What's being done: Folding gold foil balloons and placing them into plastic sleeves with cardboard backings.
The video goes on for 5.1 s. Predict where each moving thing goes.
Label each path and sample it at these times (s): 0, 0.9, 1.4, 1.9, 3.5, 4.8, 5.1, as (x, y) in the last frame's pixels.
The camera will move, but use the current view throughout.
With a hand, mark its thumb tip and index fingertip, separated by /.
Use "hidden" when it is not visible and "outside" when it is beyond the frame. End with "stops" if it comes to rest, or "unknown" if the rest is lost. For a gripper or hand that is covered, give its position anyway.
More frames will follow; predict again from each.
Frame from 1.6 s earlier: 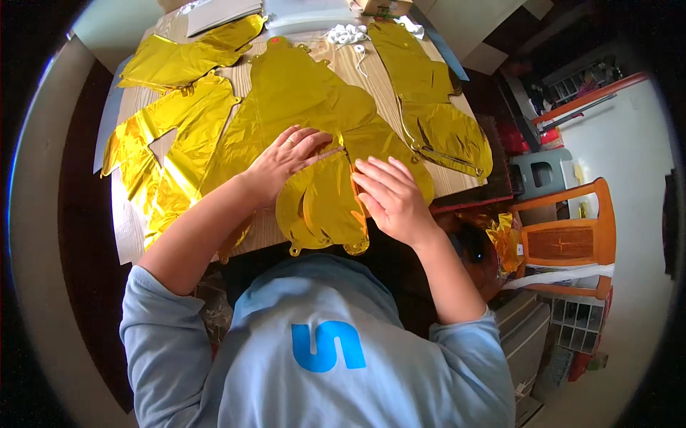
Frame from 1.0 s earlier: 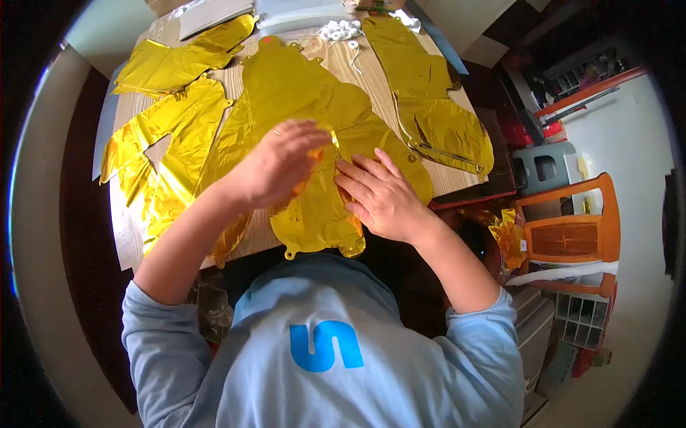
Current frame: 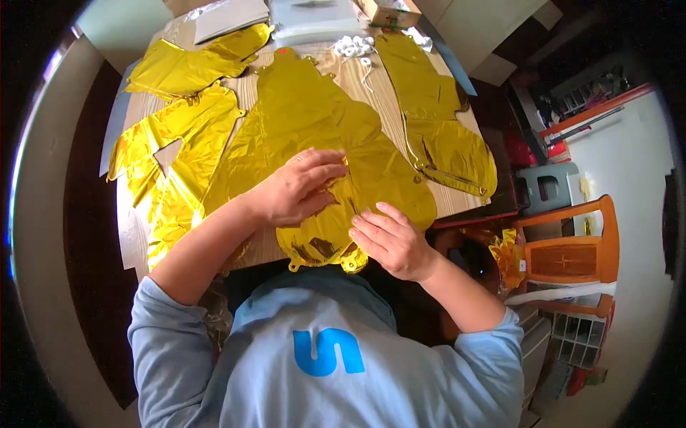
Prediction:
gold foil tree-shaped balloon: (320, 142) (309, 145) (311, 145) (311, 145) (316, 148) (309, 154) (307, 153)
left hand: (326, 196)/(343, 167) (310, 168)/(318, 141) (312, 169)/(319, 141) (310, 169)/(318, 140) (329, 184)/(328, 137) (296, 179)/(312, 140) (298, 166)/(312, 132)
right hand: (368, 244)/(356, 230) (329, 121)/(329, 117) (338, 136)/(332, 115) (341, 134)/(335, 108) (345, 139)/(340, 101) (352, 160)/(350, 135) (336, 168)/(338, 132)

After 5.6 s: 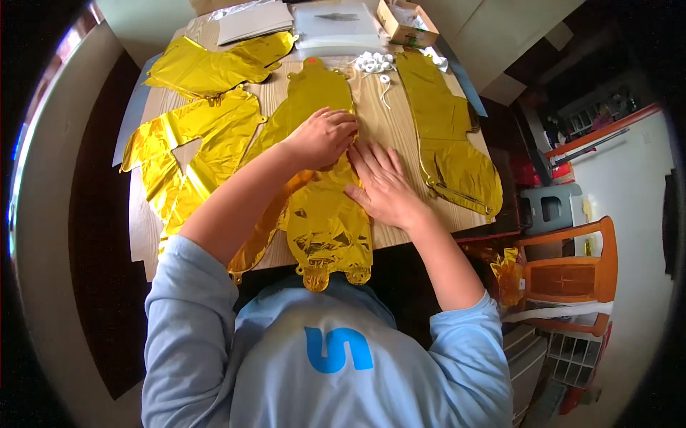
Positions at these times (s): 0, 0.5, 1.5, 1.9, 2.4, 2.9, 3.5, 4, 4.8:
gold foil tree-shaped balloon: (319, 169) (321, 168) (303, 181) (321, 174) stops
left hand: (349, 140)/(358, 125) (359, 137)/(357, 112) (254, 273)/(263, 274) (318, 265)/(327, 251) (297, 211)/(307, 178) (285, 174)/(282, 138) (296, 184)/(297, 156) (298, 215)/(301, 176) (293, 215)/(302, 176)
right hand: (346, 188)/(355, 148) (345, 227)/(355, 179) (351, 234)/(353, 183) (352, 234)/(350, 184) (372, 201)/(363, 173) (299, 262)/(292, 233) (303, 271)/(292, 244) (360, 204)/(350, 184) (304, 259)/(300, 238)

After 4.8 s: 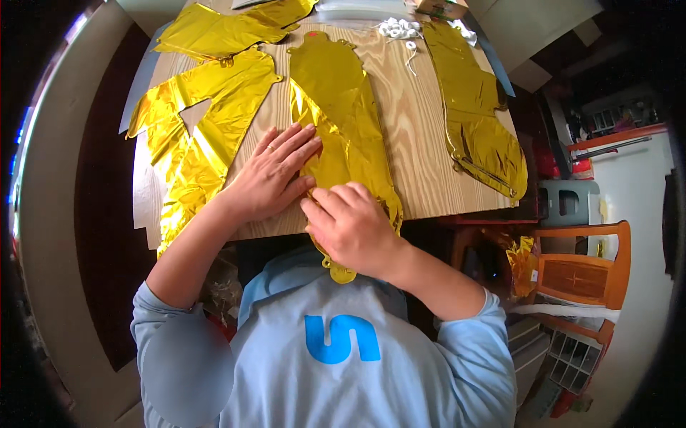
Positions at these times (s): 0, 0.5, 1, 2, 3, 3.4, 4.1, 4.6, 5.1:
left hand: (306, 180)/(317, 138) (297, 173)/(313, 136) (317, 191)/(318, 141) (310, 186)/(320, 143) (306, 188)/(319, 143) (306, 189)/(318, 144) (294, 131)/(292, 101) (290, 104)/(289, 79) (323, 149)/(303, 106)
right hand: (315, 227)/(312, 205) (323, 236)/(323, 207) (380, 172)/(373, 145) (316, 225)/(317, 211) (333, 220)/(328, 193) (312, 232)/(310, 210) (308, 240)/(301, 213) stops

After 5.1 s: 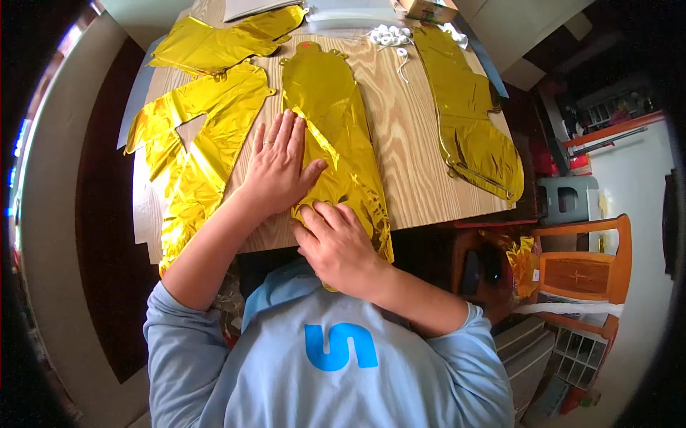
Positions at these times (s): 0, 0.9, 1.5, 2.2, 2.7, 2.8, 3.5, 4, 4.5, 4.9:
left hand: (318, 160)/(298, 118) (328, 166)/(301, 118) (329, 167)/(303, 117) (330, 170)/(307, 117) (331, 175)/(306, 124) (329, 175)/(305, 124) (326, 171)/(301, 122) (326, 172)/(303, 123) (309, 175)/(296, 127) unknown
right hand: (305, 246)/(299, 224) (357, 148)/(353, 115) unknown

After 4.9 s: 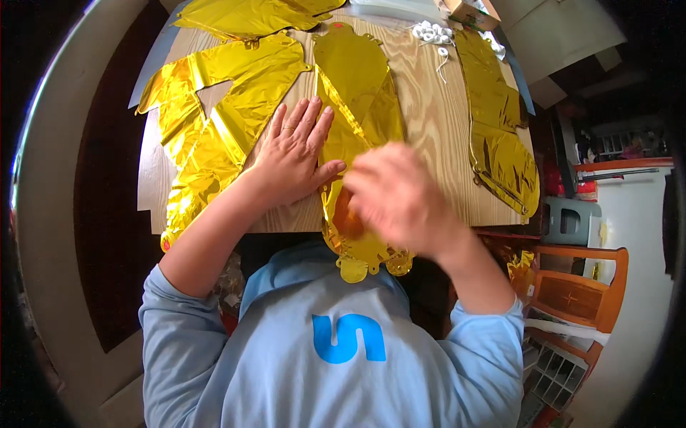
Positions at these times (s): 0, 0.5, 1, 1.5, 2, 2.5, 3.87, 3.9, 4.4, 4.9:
right hand: (356, 207)/(353, 175) (337, 254)/(330, 228) (331, 243)/(323, 208) (330, 248)/(323, 216) (329, 246)/(325, 216) (388, 185)/(393, 161) (391, 183)/(396, 160) (392, 183)/(397, 160) (401, 179)/(408, 157) (398, 181)/(405, 158)

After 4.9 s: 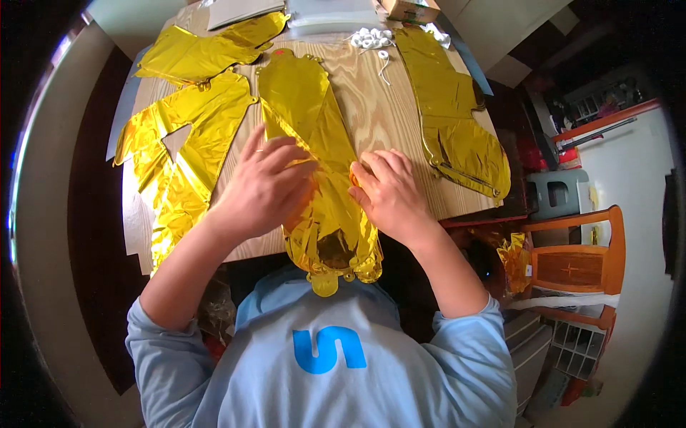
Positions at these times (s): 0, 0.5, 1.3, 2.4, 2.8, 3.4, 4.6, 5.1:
gold foil tree-shaped balloon: (315, 157) (311, 157) (313, 160) (312, 158) (310, 157) (309, 151) (315, 125) (312, 119)
left hand: (306, 191)/(317, 171) (334, 147)/(345, 130) (338, 160)/(343, 128) (293, 198)/(283, 148) (297, 202)/(284, 149) (284, 141)/(267, 105) (244, 18)/(233, 9) (227, 30)/(229, 28)
right hand: (354, 191)/(357, 167) (352, 194)/(356, 169) (359, 201)/(361, 174) (345, 178)/(338, 146) (338, 187)/(329, 155) (294, 252)/(285, 229) (344, 121)/(340, 107) (343, 120)/(338, 105)

